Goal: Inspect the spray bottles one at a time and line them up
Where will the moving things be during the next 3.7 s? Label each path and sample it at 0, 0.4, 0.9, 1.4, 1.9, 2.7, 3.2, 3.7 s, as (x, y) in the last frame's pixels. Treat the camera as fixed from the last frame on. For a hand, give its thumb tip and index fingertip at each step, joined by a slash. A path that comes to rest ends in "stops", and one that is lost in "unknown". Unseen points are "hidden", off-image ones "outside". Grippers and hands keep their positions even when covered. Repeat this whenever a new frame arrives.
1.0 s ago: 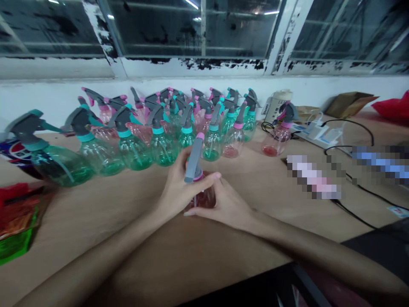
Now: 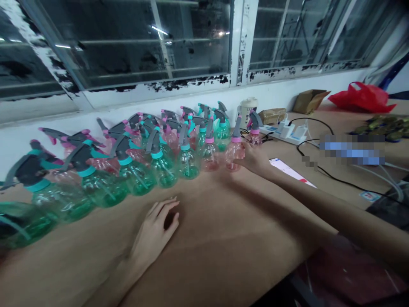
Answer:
pink spray bottle with grey trigger: (254, 136) (254, 136) (259, 137) (264, 139) (271, 141) (151, 246) (145, 233) (148, 227)
left hand: (176, 214)/(179, 205) (177, 214)/(180, 206) (177, 215)/(179, 206) (177, 213)/(179, 205) (177, 213)/(178, 206) (157, 244)/(137, 204) unknown

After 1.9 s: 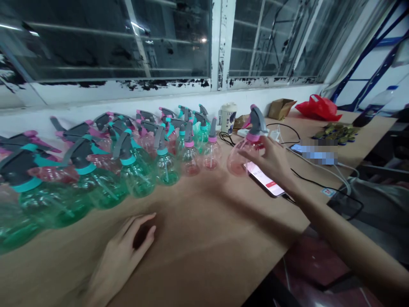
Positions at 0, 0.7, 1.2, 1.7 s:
pink spray bottle with grey trigger: (248, 147) (113, 276) (109, 258) (112, 252)
left hand: (152, 228)/(154, 219) (117, 276)/(93, 226) unknown
right hand: (239, 153)/(247, 147) outside/(126, 261) outside/(122, 244) (156, 240)/(151, 221)

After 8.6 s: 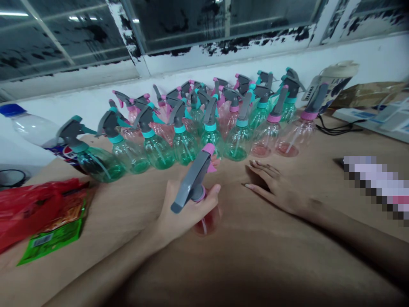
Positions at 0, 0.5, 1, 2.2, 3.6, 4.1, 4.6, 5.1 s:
pink spray bottle with grey trigger: hidden (202, 202) (201, 200) (337, 145) (342, 129) stops
green spray bottle with grey trigger: (93, 156) (93, 156) (93, 156) (93, 156) (93, 156) (92, 164) (88, 199) (211, 210)
right hand: (251, 187)/(248, 164) (251, 187)/(249, 165) (243, 205)/(240, 173) (330, 157)/(336, 140) (278, 176)/(275, 168) (155, 263)/(150, 260) (169, 243)/(167, 221) (211, 250)/(205, 197)

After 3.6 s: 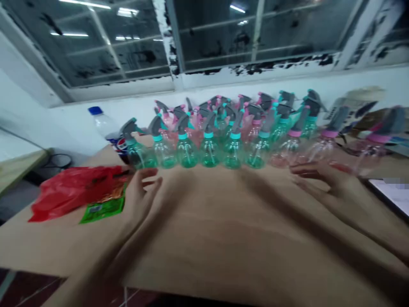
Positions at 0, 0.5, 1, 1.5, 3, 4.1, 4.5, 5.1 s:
green spray bottle with grey trigger: (137, 148) (137, 154) (138, 179) (235, 199) (239, 190) (236, 187) stops
left hand: (161, 178)/(156, 172) (145, 155)/(128, 150) (150, 181)/(131, 178) (248, 218)/(223, 197) (244, 180)/(249, 170) (238, 181)/(245, 162) (245, 180)/(250, 169) (248, 181)/(254, 168)
right hand: (296, 179)/(293, 174) (185, 235)/(181, 233) (194, 224)/(192, 207) (232, 233)/(228, 190) (258, 192)/(250, 177) (262, 191)/(254, 179) stops

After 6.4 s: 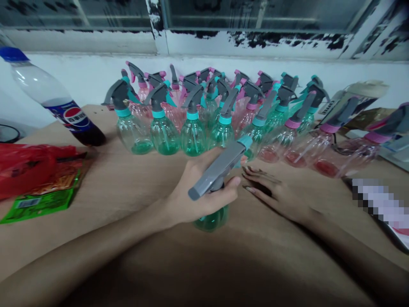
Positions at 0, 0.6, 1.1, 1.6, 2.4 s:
left hand: (234, 178)/(237, 172) (234, 179)/(237, 169) (238, 179)/(240, 176) (235, 179)/(243, 160) (237, 179)/(239, 171)

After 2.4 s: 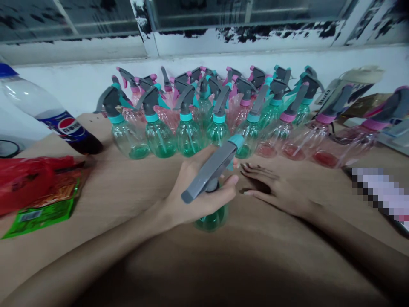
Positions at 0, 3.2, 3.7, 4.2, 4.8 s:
green spray bottle with grey trigger: (211, 188) (86, 135) stops
green spray bottle with grey trigger: (126, 130) (126, 130) (125, 134) (159, 151) (238, 189)
left hand: (232, 178)/(234, 171) (112, 134)/(85, 112) (140, 131)/(112, 116) unknown

